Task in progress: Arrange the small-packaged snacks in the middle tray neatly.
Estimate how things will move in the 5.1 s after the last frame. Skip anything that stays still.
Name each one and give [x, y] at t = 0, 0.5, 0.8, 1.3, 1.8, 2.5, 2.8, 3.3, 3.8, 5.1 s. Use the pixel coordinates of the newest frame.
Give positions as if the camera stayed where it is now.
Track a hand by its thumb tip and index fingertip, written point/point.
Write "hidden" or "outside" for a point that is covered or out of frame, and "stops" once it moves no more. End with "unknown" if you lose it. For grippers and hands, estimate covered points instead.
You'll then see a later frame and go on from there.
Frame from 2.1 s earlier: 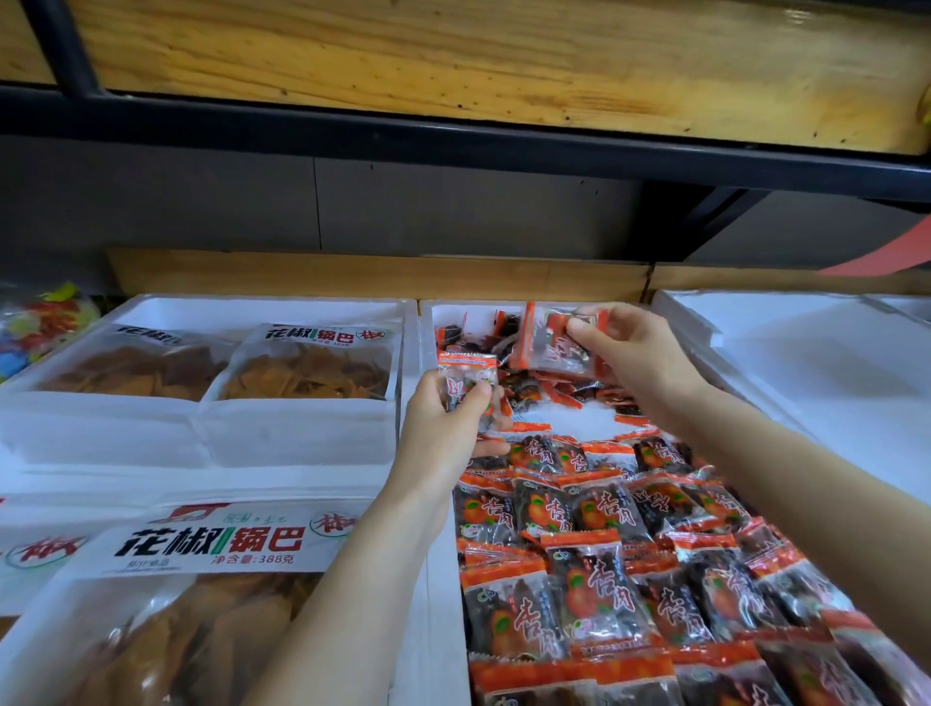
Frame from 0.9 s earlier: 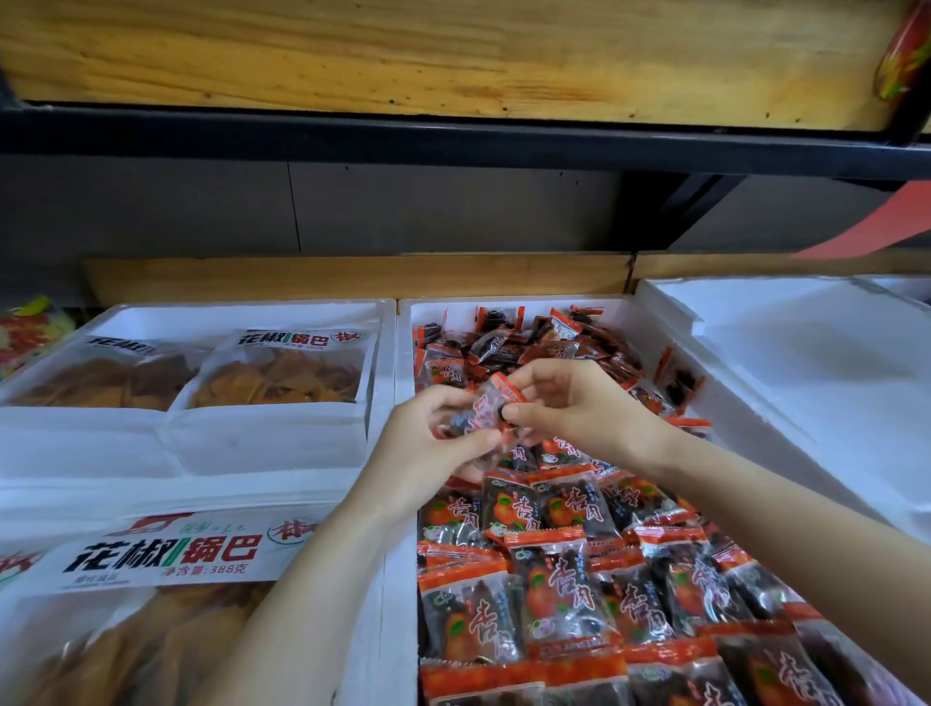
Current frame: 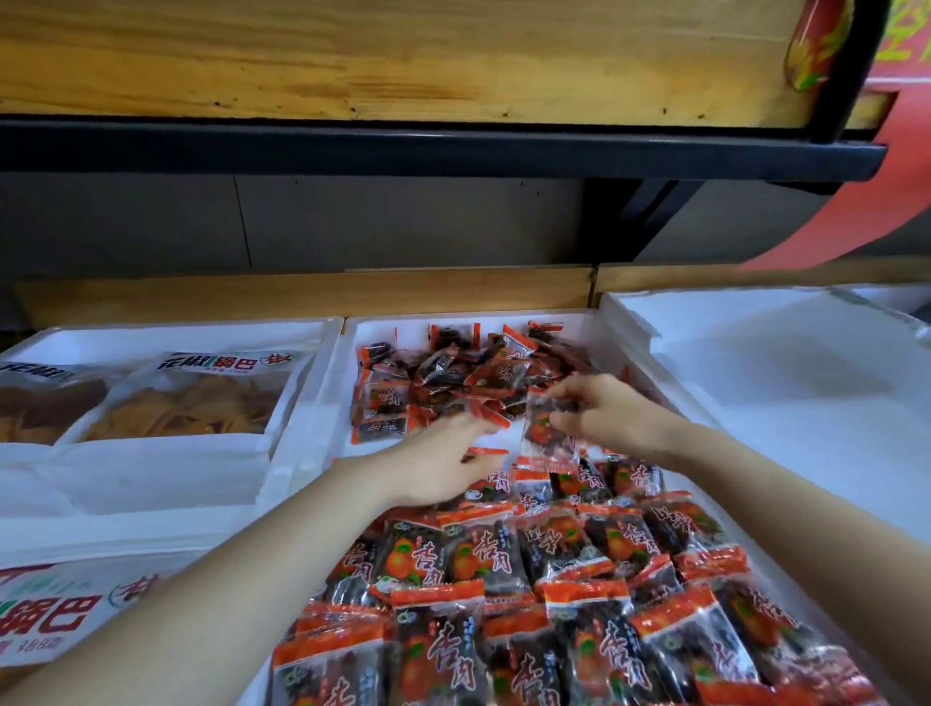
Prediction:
small orange-edged apricot snack packet: [550, 426] [536, 471] [538, 480] stops
small orange-edged apricot snack packet: hidden hidden hidden [500, 366] [501, 349] [351, 339] [316, 345] [305, 357] [261, 395] [222, 382]
small orange-edged apricot snack packet: hidden hidden hidden [591, 407] [573, 358] [384, 363] [354, 365] [347, 380] [300, 402] [263, 395]
small orange-edged apricot snack packet: hidden hidden hidden hidden hidden hidden hidden hidden [392, 370] [362, 445]
left hand: [504, 459]/[500, 427] [488, 489]/[493, 444] [491, 432]/[493, 392] [507, 373]/[498, 355] [512, 341]/[493, 334] [390, 327]/[361, 327] [355, 316]/[323, 323] [340, 347]/[314, 340] [297, 370]/[266, 386] [276, 373]/[248, 370]
right hand: [549, 414]/[536, 402] [530, 462]/[528, 472] [541, 419]/[537, 384] [572, 435]/[584, 398] [572, 339]/[576, 333] [454, 348]/[456, 342] [460, 439]/[452, 395] [447, 420]/[447, 407] [409, 355]/[412, 372] [354, 428]/[363, 426]

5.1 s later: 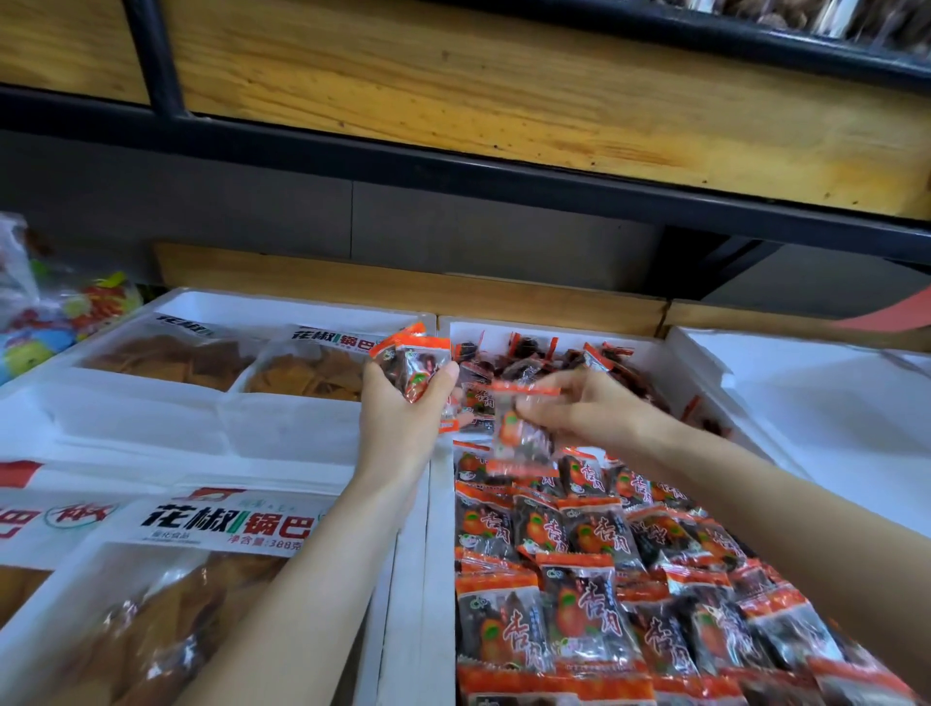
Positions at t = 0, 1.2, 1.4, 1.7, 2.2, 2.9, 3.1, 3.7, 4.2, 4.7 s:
small orange-edged apricot snack packet: [396, 360] hidden hidden [426, 406] [457, 424] [505, 452] [498, 451] [487, 453] stops
small orange-edged apricot snack packet: [425, 376] [457, 398] [443, 387] [415, 381] [438, 393] [560, 408] [544, 444] [537, 461] stops
small orange-edged apricot snack packet: [521, 429] [482, 399] [508, 382] [488, 436] [482, 453] hidden hidden hidden hidden hidden
small orange-edged apricot snack packet: hidden hidden hidden hidden hidden hidden hidden hidden [484, 391] [489, 367]
small orange-edged apricot snack packet: hidden hidden hidden hidden hidden hidden hidden hidden [563, 432] [583, 375]
left hand: [451, 359]/[416, 353] [492, 369]/[482, 371] [450, 366]/[448, 363] [424, 362]/[419, 358] [450, 393]/[446, 376] [534, 416]/[533, 400] [530, 449]/[511, 410] [526, 414]/[517, 394] [497, 412]/[492, 381] [498, 362]/[489, 344]
right hand: [508, 415]/[511, 414] [485, 406]/[491, 399] [513, 380]/[529, 382] [494, 429]/[493, 417] [494, 390]/[489, 387] [557, 374]/[546, 374] [534, 410]/[529, 416] [557, 416]/[540, 392] [553, 453]/[548, 414] [570, 382]/[569, 379]

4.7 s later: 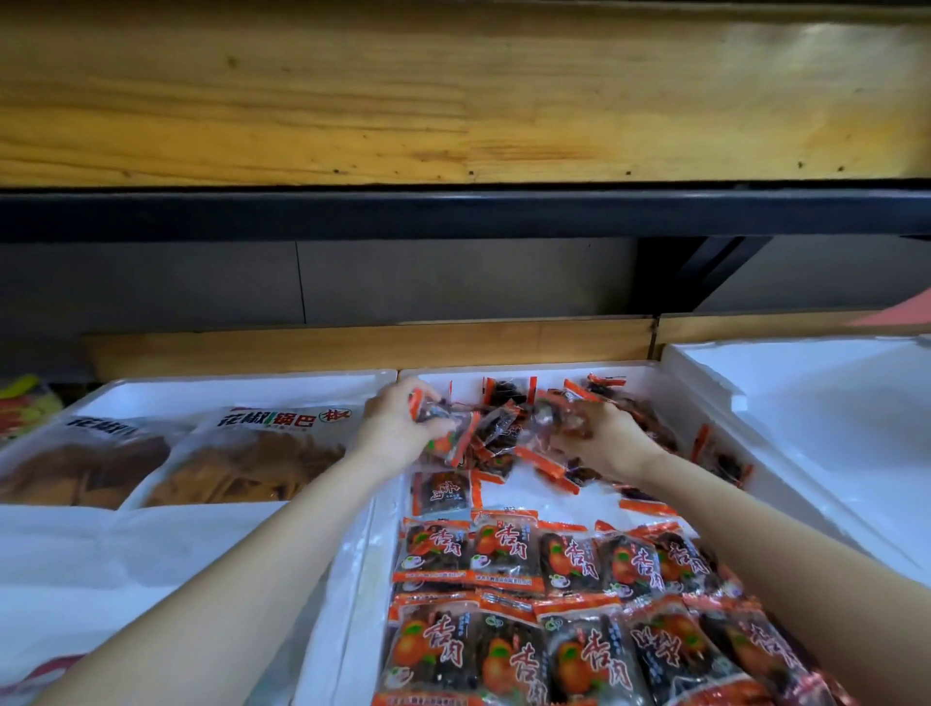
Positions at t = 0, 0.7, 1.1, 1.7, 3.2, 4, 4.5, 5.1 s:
small orange-edged apricot snack packet: [444, 429] [406, 473] [274, 454] [284, 469] [542, 484] [621, 537] [654, 568] [601, 559]
small orange-edged apricot snack packet: [560, 422] [427, 461] [312, 451] [325, 462] [565, 483] [664, 542] [707, 631] [776, 582]
small orange-edged apricot snack packet: [444, 492] [444, 492] [444, 492] [445, 484] [673, 539] hidden hidden hidden
left hand: [455, 422]/[440, 402] [394, 420]/[419, 429] [318, 427]/[315, 423] [323, 437]/[321, 430] [578, 447]/[538, 427] [703, 541]/[648, 493] [711, 572]/[659, 513] [603, 489]/[565, 459]
right hand: [546, 432]/[545, 428] [406, 428]/[428, 435] [433, 431]/[428, 427] [450, 494]/[468, 467] [637, 497]/[631, 506] [674, 506]/[693, 541] [684, 636]/[680, 549] [766, 571]/[790, 588]

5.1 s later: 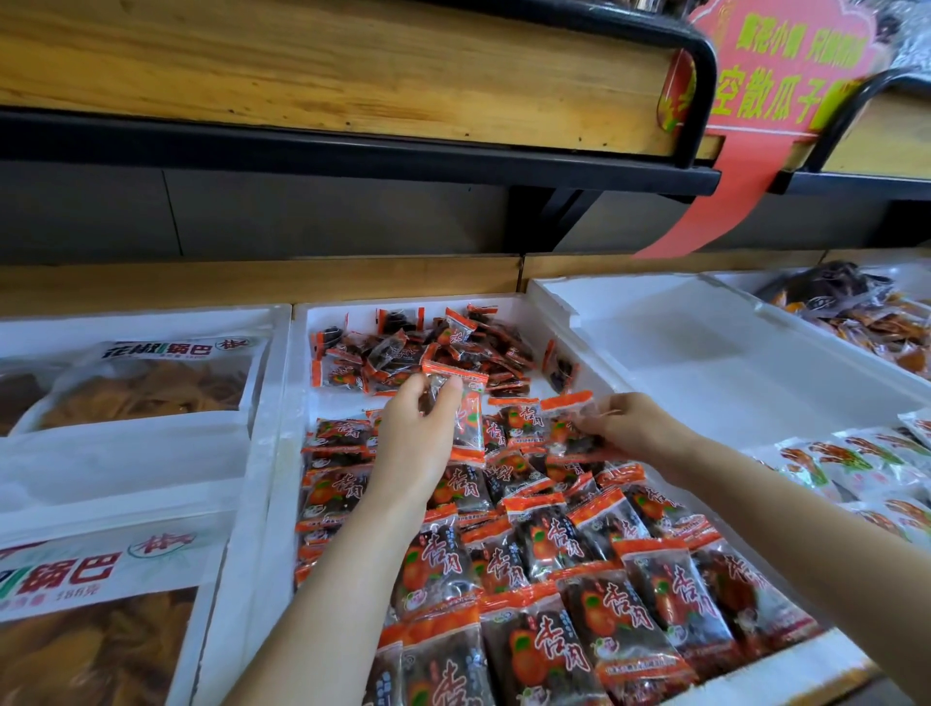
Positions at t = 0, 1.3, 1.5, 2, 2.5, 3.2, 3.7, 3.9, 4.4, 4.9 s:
small orange-edged apricot snack packet: [454, 412] [526, 408] [544, 402] [523, 416] [524, 424] stops
small orange-edged apricot snack packet: hidden [551, 388] [576, 366] [564, 401] [553, 416] [562, 418] stops
small orange-edged apricot snack packet: hidden hidden hidden hidden hidden [486, 356] [473, 328] [511, 314] [611, 314] [607, 326]
left hand: [457, 368]/[436, 357] [539, 393]/[510, 393] [573, 373]/[541, 365] [532, 419]/[520, 393] [535, 433]/[519, 403] [477, 364]/[472, 334] [472, 333]/[473, 331] [499, 316]/[496, 308] [575, 368]/[546, 344] [583, 361]/[571, 353]
right hand: [565, 421]/[577, 429] [563, 379]/[556, 393] [577, 358]/[567, 372] [550, 388]/[564, 395] [549, 398]/[549, 392] [482, 381]/[489, 347] [478, 335]/[475, 325] [502, 312]/[504, 309] [610, 304]/[616, 310] [605, 313]/[611, 328]

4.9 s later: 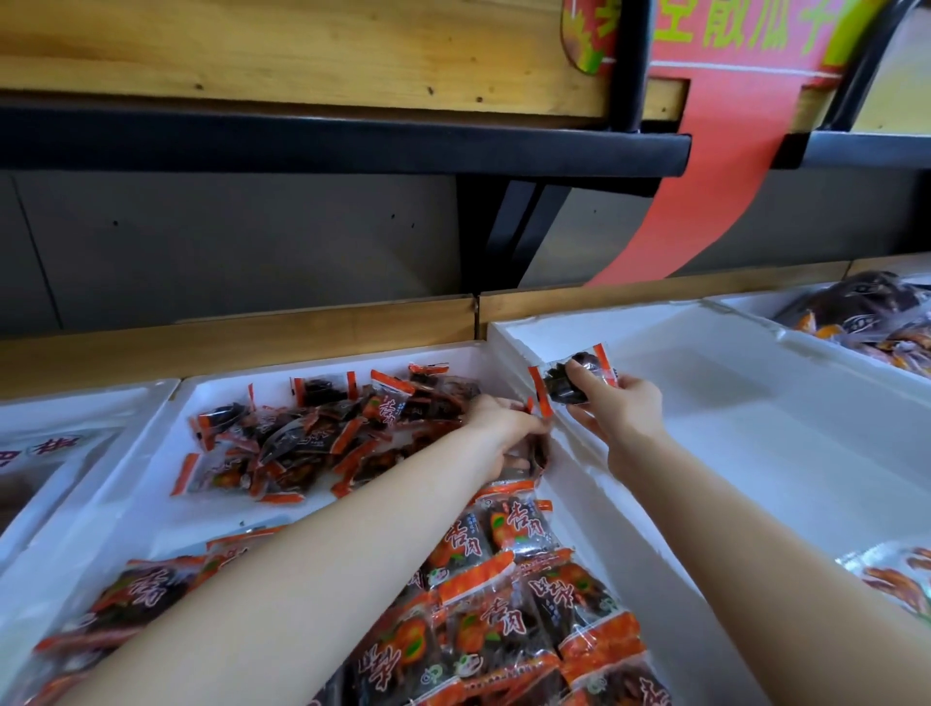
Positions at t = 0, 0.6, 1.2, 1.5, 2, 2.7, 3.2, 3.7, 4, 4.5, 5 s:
small orange-edged apricot snack packet: [573, 378] [511, 403] [549, 386] [555, 390] [495, 420] [406, 367] [150, 550] [203, 655] [552, 464] [564, 586] [565, 607]
small orange-edged apricot snack packet: [527, 444] [499, 368] [561, 364] [567, 365] [487, 386] [338, 470] [73, 591] outside [182, 681] [177, 690] outside
small orange-edged apricot snack packet: hidden hidden hidden [460, 422] [421, 402] [299, 442] [50, 576] outside [14, 650] [37, 665] outside
left hand: [551, 427]/[537, 415] [487, 351]/[490, 348] [489, 440]/[443, 412] [457, 438]/[432, 411] [412, 413]/[409, 394] [316, 433]/[327, 431] [178, 541]/[239, 489] outside/[163, 576] [189, 651]/[201, 611] [177, 656]/[191, 617] outside/[214, 642]
right hand: [569, 362]/[579, 382] [502, 396]/[509, 389] [545, 370]/[561, 382] [548, 372]/[562, 385] [487, 409]/[493, 406] [395, 374]/[430, 367] outside outside/[294, 675] [560, 487]/[587, 498] [566, 567]/[585, 573] [561, 576]/[578, 567]

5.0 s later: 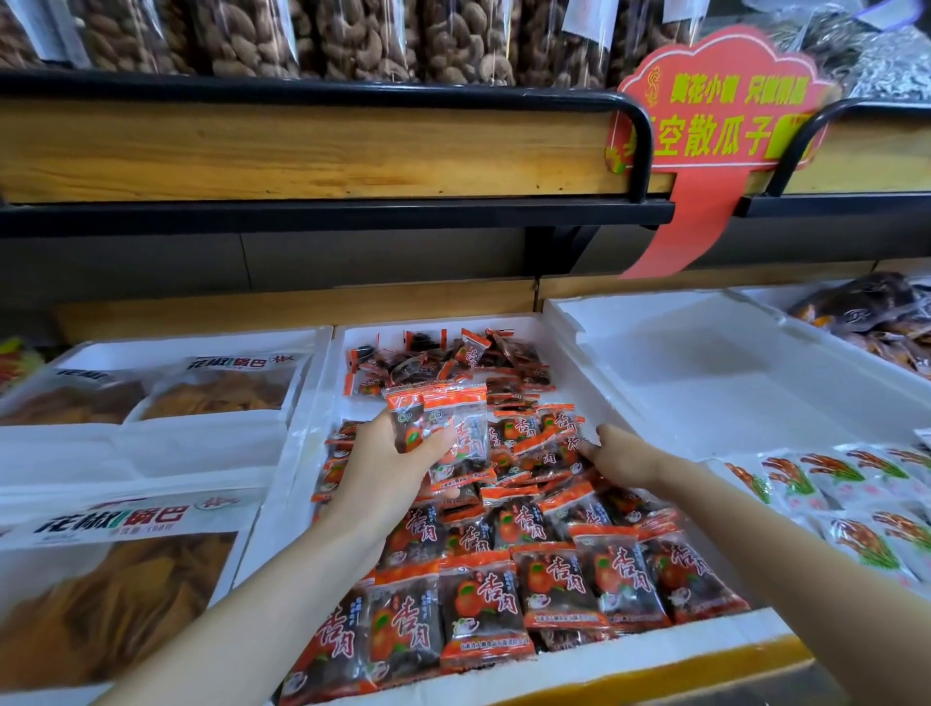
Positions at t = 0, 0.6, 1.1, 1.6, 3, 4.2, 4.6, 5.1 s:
small orange-edged apricot snack packet: [457, 432] [451, 436] [460, 509] [384, 548] hidden hidden hidden hidden
small orange-edged apricot snack packet: [412, 422] [341, 454] [258, 483] [326, 507] [322, 560] hidden hidden hidden
small orange-edged apricot snack packet: hidden hidden hidden hidden hidden [400, 350] [357, 344] [299, 350]
small orange-edged apricot snack packet: hidden hidden hidden hidden hidden [457, 363] [390, 320] [314, 349]
left hand: [452, 422]/[450, 410] [356, 433]/[362, 425] [273, 491]/[274, 452] [329, 526]/[320, 497] [309, 642]/[352, 565] [404, 357]/[397, 350] [355, 316]/[366, 325] [326, 344]/[325, 331]
right hand: [581, 439]/[592, 442] [455, 424]/[463, 436] [461, 499]/[474, 471] [308, 487]/[319, 491] [331, 523]/[318, 505] [458, 373]/[455, 370] [403, 310]/[394, 312] [350, 340]/[353, 353]

